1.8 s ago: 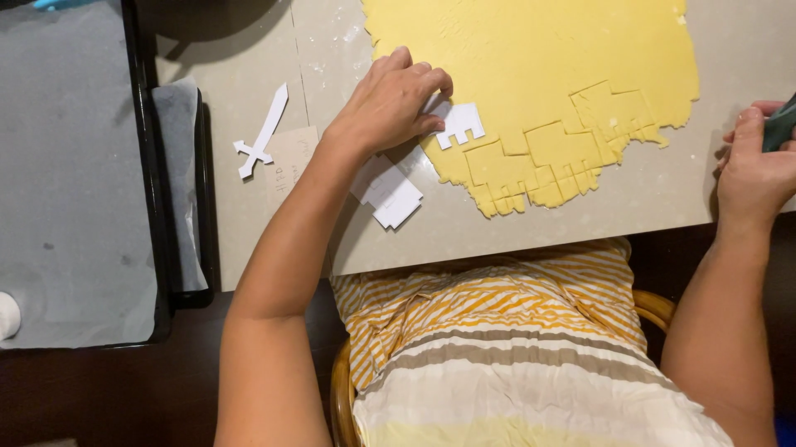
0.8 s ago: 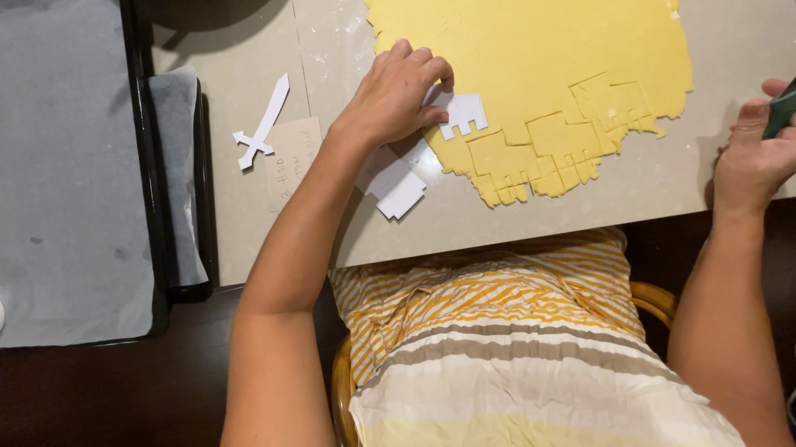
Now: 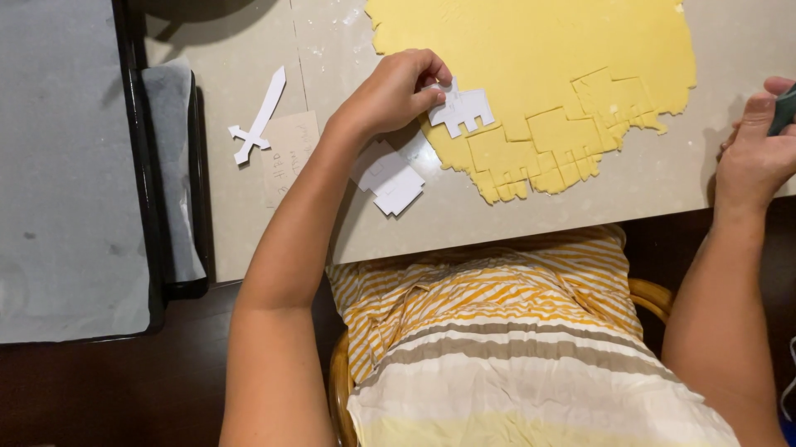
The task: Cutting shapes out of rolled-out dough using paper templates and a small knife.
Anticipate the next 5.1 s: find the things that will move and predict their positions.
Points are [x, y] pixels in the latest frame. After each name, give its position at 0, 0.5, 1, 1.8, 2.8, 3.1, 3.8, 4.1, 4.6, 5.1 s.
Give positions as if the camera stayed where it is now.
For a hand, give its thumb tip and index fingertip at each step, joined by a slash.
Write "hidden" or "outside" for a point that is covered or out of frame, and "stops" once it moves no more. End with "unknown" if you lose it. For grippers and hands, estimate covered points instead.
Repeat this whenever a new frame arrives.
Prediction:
white animal-shaped paper template: [459, 106] [458, 107] [459, 107] [461, 108] [467, 111] [469, 107] [475, 105] [476, 105] [470, 113] [467, 113]
small green-handled knife: [785, 108] [783, 110] [781, 110] [783, 112] [566, 182] [539, 131] [511, 118] [513, 117] [531, 112] [551, 103]
left hand: [444, 96]/[443, 85] [443, 100]/[442, 82] [445, 99]/[445, 83] [444, 101]/[444, 85] [455, 132]/[457, 111] [455, 127]/[460, 106] [452, 123]/[485, 120] [453, 124]/[486, 123] stops
right hand: [752, 108]/[760, 97] [746, 110]/[757, 99] [748, 112]/[758, 99] [746, 113]/[758, 102] [581, 197]/[582, 171] [566, 135]/[546, 116] [548, 129]/[518, 109] [547, 126]/[521, 107] [567, 126]/[540, 104] [574, 109]/[560, 98]

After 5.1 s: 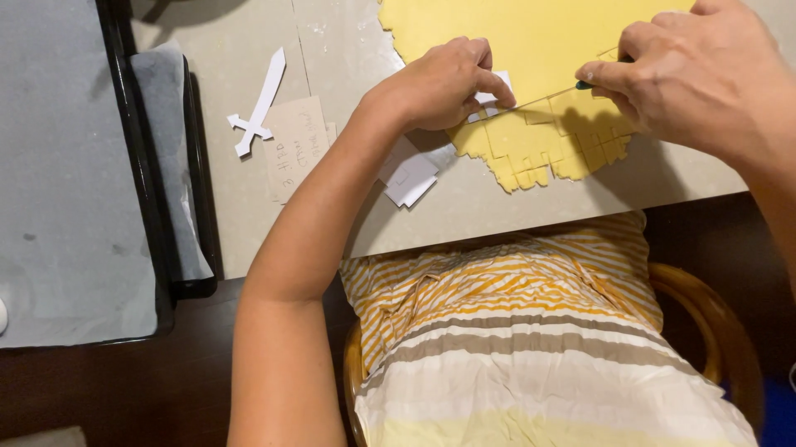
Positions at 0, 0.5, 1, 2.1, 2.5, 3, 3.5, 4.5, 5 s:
white animal-shaped paper template: [488, 96] [488, 97] [494, 98] [512, 94] [512, 93] [511, 92] [478, 93] [482, 101] [483, 101]
small green-handled knife: [582, 84] [597, 79] [587, 121] [560, 109] [552, 110] [558, 132] [580, 54] [584, 70] [588, 13]
left hand: [476, 113]/[508, 105] [475, 109]/[505, 108] [482, 113]/[500, 85] [496, 98]/[493, 100] [497, 98]/[496, 99] [501, 92]/[494, 91] [537, 170]/[502, 98] [535, 178]/[502, 108] [540, 181]/[507, 106]
right hand: [607, 91]/[592, 79] [619, 88]/[604, 70] [591, 139]/[602, 120] [560, 125]/[576, 129] [546, 127]/[574, 139] [559, 146]/[592, 159] [597, 60]/[601, 45] [606, 83]/[590, 67] [622, 0]/outside

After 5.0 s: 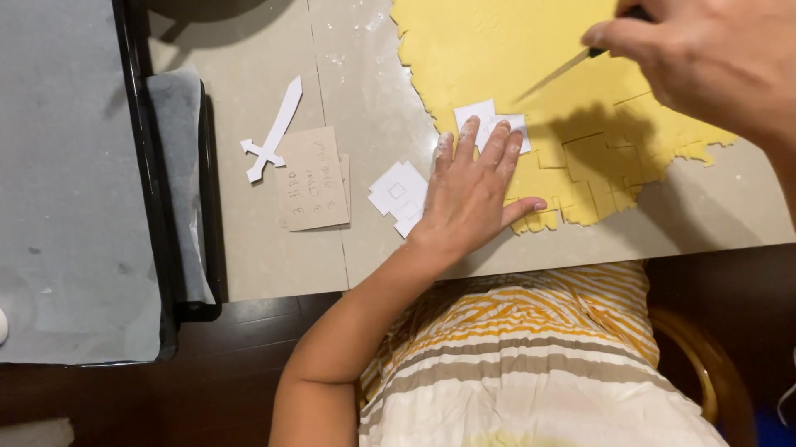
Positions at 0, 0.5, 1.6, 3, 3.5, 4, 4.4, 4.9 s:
white animal-shaped paper template: [489, 125] [478, 122] [480, 118] [473, 105] [477, 110] [483, 109] [485, 110] [505, 107]
small green-handled knife: [595, 50] [531, 28] [520, 71] [533, 12] [457, 49] [443, 42] [444, 18] outside
left hand: [543, 206]/[512, 132] [537, 206]/[505, 132] [542, 204]/[505, 125] [560, 194]/[504, 117] [572, 192]/[505, 126] [570, 189]/[513, 124] [570, 193]/[514, 125] [493, 103]/[485, 107]
right hand: [627, 40]/[604, 30] [564, 35]/[525, 40] [550, 77]/[521, 67] [569, 2]/outside [487, 63]/[452, 63] [474, 56]/[442, 65] [471, 34]/[439, 36] [689, 23]/[666, 10]

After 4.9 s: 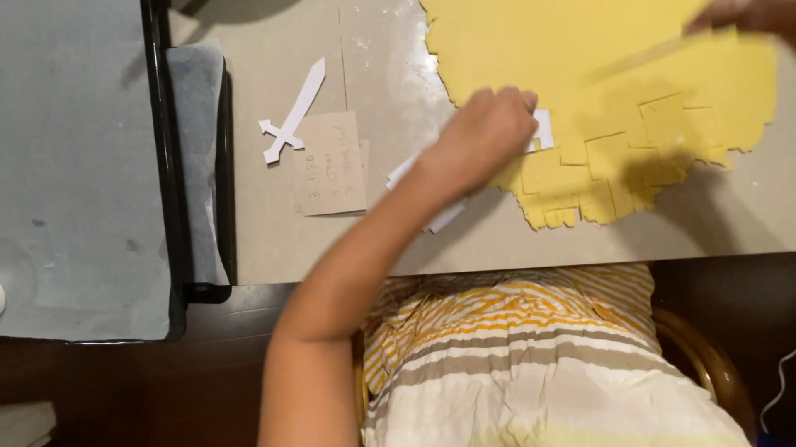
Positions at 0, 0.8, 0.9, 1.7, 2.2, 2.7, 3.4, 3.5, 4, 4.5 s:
white animal-shaped paper template: [539, 127] [518, 133] [519, 133] [530, 139] stops
small green-handled knife: [692, 36] [565, 137] [566, 137] [538, 197] [526, 195] [582, 220] [547, 197] [546, 198] [567, 199] [546, 190]
left hand: [527, 122]/[517, 125] [502, 138]/[518, 127] [503, 138]/[519, 127] [511, 140]/[528, 129] [512, 141]/[528, 131] [512, 144]/[529, 133] [514, 156]/[525, 134] stops
right hand: [736, 63]/[713, 48] [580, 156]/[550, 130] [583, 158]/[556, 130] [537, 214]/[541, 182] [542, 226]/[542, 182] [585, 235]/[590, 221] [547, 207]/[553, 200] [548, 207]/[557, 207] [567, 212]/[568, 203] [552, 200]/[560, 211]

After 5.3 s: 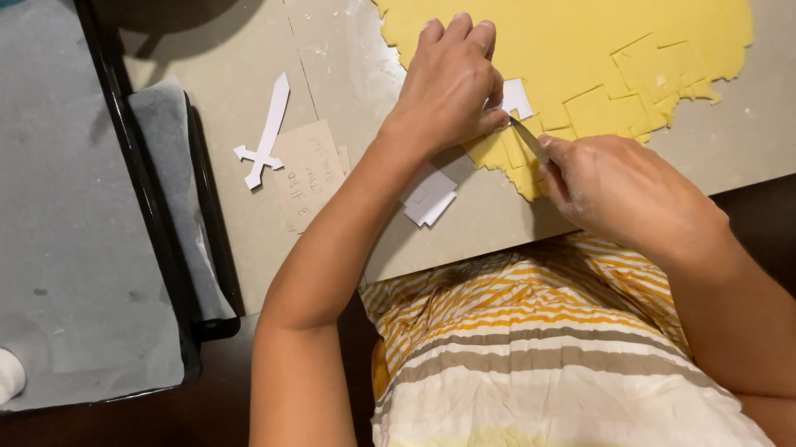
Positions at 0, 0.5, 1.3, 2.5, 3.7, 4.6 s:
white animal-shaped paper template: [511, 96] [512, 100] [510, 99] [501, 104] [496, 104] [491, 104]
small green-handled knife: [546, 160] [543, 161] [547, 157] [584, 87] [565, 97] [639, 84]
left hand: [503, 122]/[491, 103] [498, 126]/[487, 102] [495, 126]/[484, 100] [493, 128]/[484, 109] [472, 133]/[487, 105] [471, 135]/[485, 104]
right hand: [547, 169]/[551, 162] [543, 169]/[553, 168] [547, 164]/[558, 165] [600, 102]/[559, 95] [576, 114]/[553, 106] [634, 91]/[620, 68]

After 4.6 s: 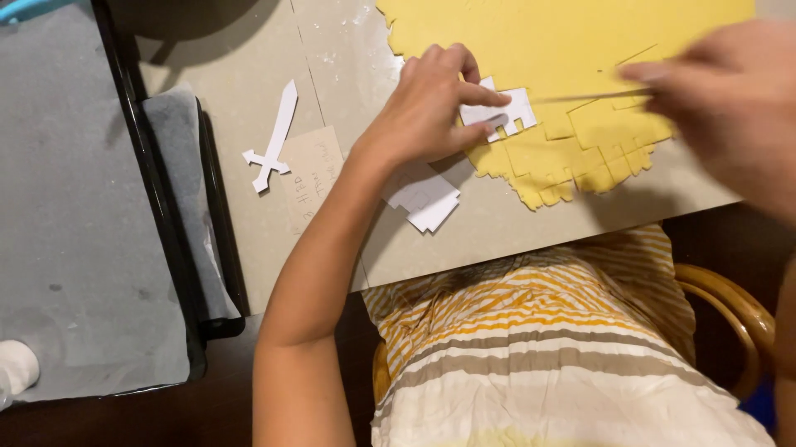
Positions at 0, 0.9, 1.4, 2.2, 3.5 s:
white animal-shaped paper template: [500, 109] [455, 102] [435, 75] [335, 131] [335, 131]
small green-handled knife: [649, 91] outside outside [653, 91] [634, 95]
left hand: [479, 140]/[494, 109] [451, 145]/[438, 53] [427, 97]/[424, 98] [514, 94]/[525, 71] [526, 70]/[527, 61]
right hand: [644, 97]/[630, 74] [792, 120]/outside [791, 124]/outside [653, 109]/[654, 97] [634, 115]/[632, 102]

